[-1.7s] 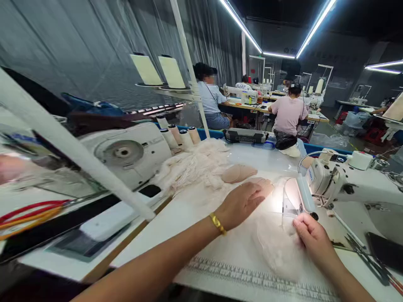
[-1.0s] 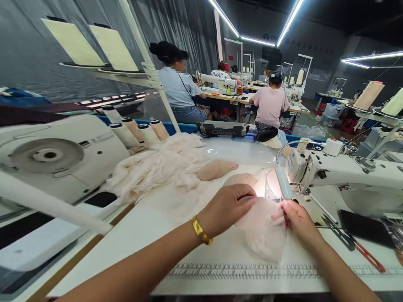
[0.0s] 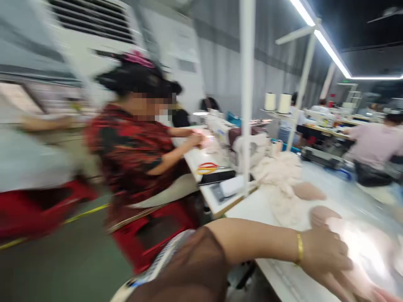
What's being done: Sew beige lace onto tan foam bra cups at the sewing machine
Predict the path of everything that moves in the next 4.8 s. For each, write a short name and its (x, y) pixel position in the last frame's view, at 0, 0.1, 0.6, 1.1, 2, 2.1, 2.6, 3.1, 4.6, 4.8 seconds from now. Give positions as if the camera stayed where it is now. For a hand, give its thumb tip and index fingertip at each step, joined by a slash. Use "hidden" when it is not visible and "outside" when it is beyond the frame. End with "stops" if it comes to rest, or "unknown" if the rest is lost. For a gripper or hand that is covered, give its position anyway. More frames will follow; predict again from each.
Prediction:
tan foam bra cup: (359, 273) (362, 275) (359, 260) (361, 261) (370, 257) (370, 257) (368, 253) (369, 238) outside outside
beige lace piece: (353, 247) (355, 247) (347, 236) (346, 235) (361, 231) (361, 231) (360, 230) (361, 223) (372, 293) (372, 294)
left hand: (353, 296)/(337, 266) (359, 292)/(350, 278) (360, 271)/(354, 277) (368, 278)/(361, 285) (380, 280)/(369, 272) (380, 277)/(371, 272) (379, 270)/(373, 272) (366, 254)/(373, 264) (378, 265)/(373, 271) (382, 267)/(379, 272)
right hand: (359, 279)/(348, 255) (375, 300)/(362, 277) outside/(379, 294) outside/(377, 292) outside/(387, 290) outside/(387, 290) outside/(389, 296) (401, 297)/(390, 287) outside/(399, 294) outside/(400, 295)

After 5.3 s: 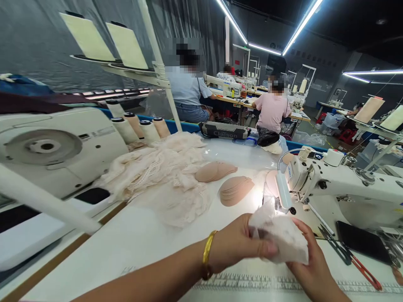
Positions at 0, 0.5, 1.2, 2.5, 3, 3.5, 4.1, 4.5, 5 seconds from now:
tan foam bra cup: (280, 235) (275, 231) (280, 229) (273, 210) (272, 204) (270, 205) (273, 210) (272, 221) (272, 216)
beige lace piece: (280, 235) (278, 257) (284, 256) (277, 234) (278, 223) (273, 213) (277, 218) (281, 225) (281, 224)
left hand: (280, 256)/(285, 252) (261, 236)/(264, 248) (267, 238)/(274, 245) (266, 218)/(262, 220) (267, 211)/(266, 216) (267, 222)/(268, 212) (276, 216)/(271, 221) (263, 232)/(273, 228) (258, 218)/(264, 227)
right hand: (282, 251)/(284, 226) (290, 221)/(278, 223) (292, 220)/(285, 224) (293, 220)/(284, 222) (296, 210)/(289, 208) (283, 226)/(279, 216) (290, 218)/(286, 218) unknown

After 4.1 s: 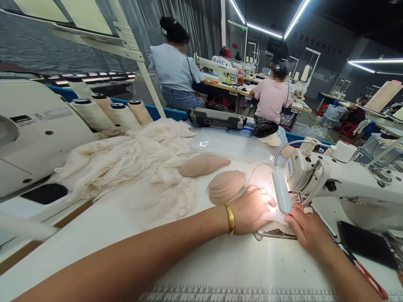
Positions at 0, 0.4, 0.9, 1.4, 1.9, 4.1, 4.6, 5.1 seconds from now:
tan foam bra cup: (269, 210) (268, 221) (268, 216) (267, 206) (266, 204) (267, 205) (265, 182) (265, 205)
beige lace piece: (273, 218) (278, 227) (278, 225) (273, 217) (272, 216) (272, 218) (268, 189) (258, 197)
left hand: (273, 216)/(267, 221) (258, 234)/(269, 230) (252, 218)/(258, 228) (259, 210)/(266, 218) (262, 209)/(269, 215) (269, 219)/(263, 222) (259, 183)/(268, 181) unknown

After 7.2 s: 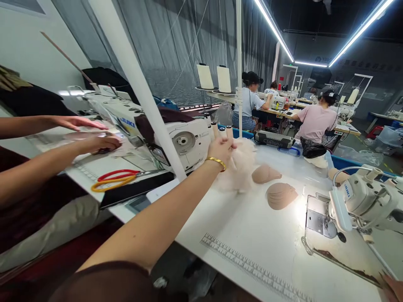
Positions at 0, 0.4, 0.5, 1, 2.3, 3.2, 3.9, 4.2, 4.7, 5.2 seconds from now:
tan foam bra cup: hidden hidden hidden hidden hidden hidden hidden hidden (269, 174) (288, 197)
beige lace piece: hidden hidden hidden hidden outside (301, 272) (292, 269) (298, 268) (297, 261) (299, 261)
loose beige lace strip: (238, 166) (226, 136) (225, 133) (252, 195) (236, 187) stops
black thread snips: hidden hidden hidden (338, 275) (345, 265) (387, 296) stops
left hand: (231, 129)/(230, 130) (215, 96)/(214, 93) (217, 99)/(218, 95) (278, 212)/(291, 202) outside (296, 275)/(311, 251) (311, 231)/(292, 238) (308, 243)/(280, 239) (266, 173)/(264, 174) (287, 190)/(287, 191)

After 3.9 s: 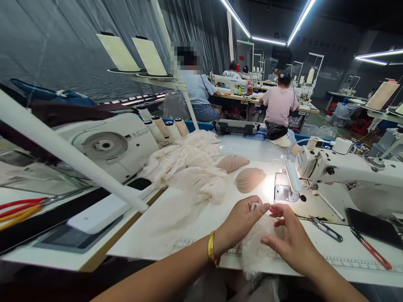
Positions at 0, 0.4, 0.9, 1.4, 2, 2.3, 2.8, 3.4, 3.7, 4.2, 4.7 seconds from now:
tan foam bra cup: hidden hidden (235, 164) (251, 181) (276, 207) (262, 206) (275, 206) (275, 207) (282, 203) (282, 200) (283, 198)
beige lace piece: (259, 239) (265, 236) (266, 232) (266, 231) (264, 223) (259, 199) (274, 215) (276, 216) (283, 209) (283, 208) (284, 206)
left hand: (272, 204)/(258, 215) (271, 214)/(248, 219) (231, 164)/(231, 165) (249, 175)/(251, 175) (270, 210)/(267, 205) (268, 223)/(262, 219) (275, 209)/(271, 214) (278, 209)/(277, 213) (283, 203)/(281, 206) (285, 202)/(281, 205) (287, 198)/(282, 203)
right hand: (270, 227)/(271, 212) (282, 203)/(281, 217) (278, 204)/(278, 213) (286, 195)/(277, 206) (293, 213)/(288, 208) (284, 213)/(274, 212) (295, 211)/(283, 212) (292, 214)/(282, 218) (295, 208)/(287, 208) (295, 206)/(290, 209) (296, 205)/(292, 208)

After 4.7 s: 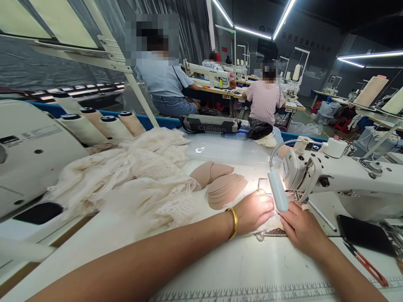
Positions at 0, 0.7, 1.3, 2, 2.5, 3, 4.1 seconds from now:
tan foam bra cup: (269, 211) (267, 204) (252, 242) (261, 250) (264, 249) (272, 233) (273, 218)
beige lace piece: (271, 221) (267, 214) (241, 241) (256, 244) (260, 246) (269, 270) (279, 248)
left hand: (274, 212)/(268, 217) (272, 207)/(268, 210) (249, 253)/(254, 248) (248, 228)/(253, 226) (259, 229)/(263, 228) (255, 249)/(254, 263) (263, 234)/(260, 242)
right hand: (285, 218)/(280, 222) (287, 214)/(283, 217) (265, 249)/(273, 218) (277, 260)/(286, 231) (276, 260)/(290, 228) (283, 221)/(278, 230) (291, 217)/(280, 219)

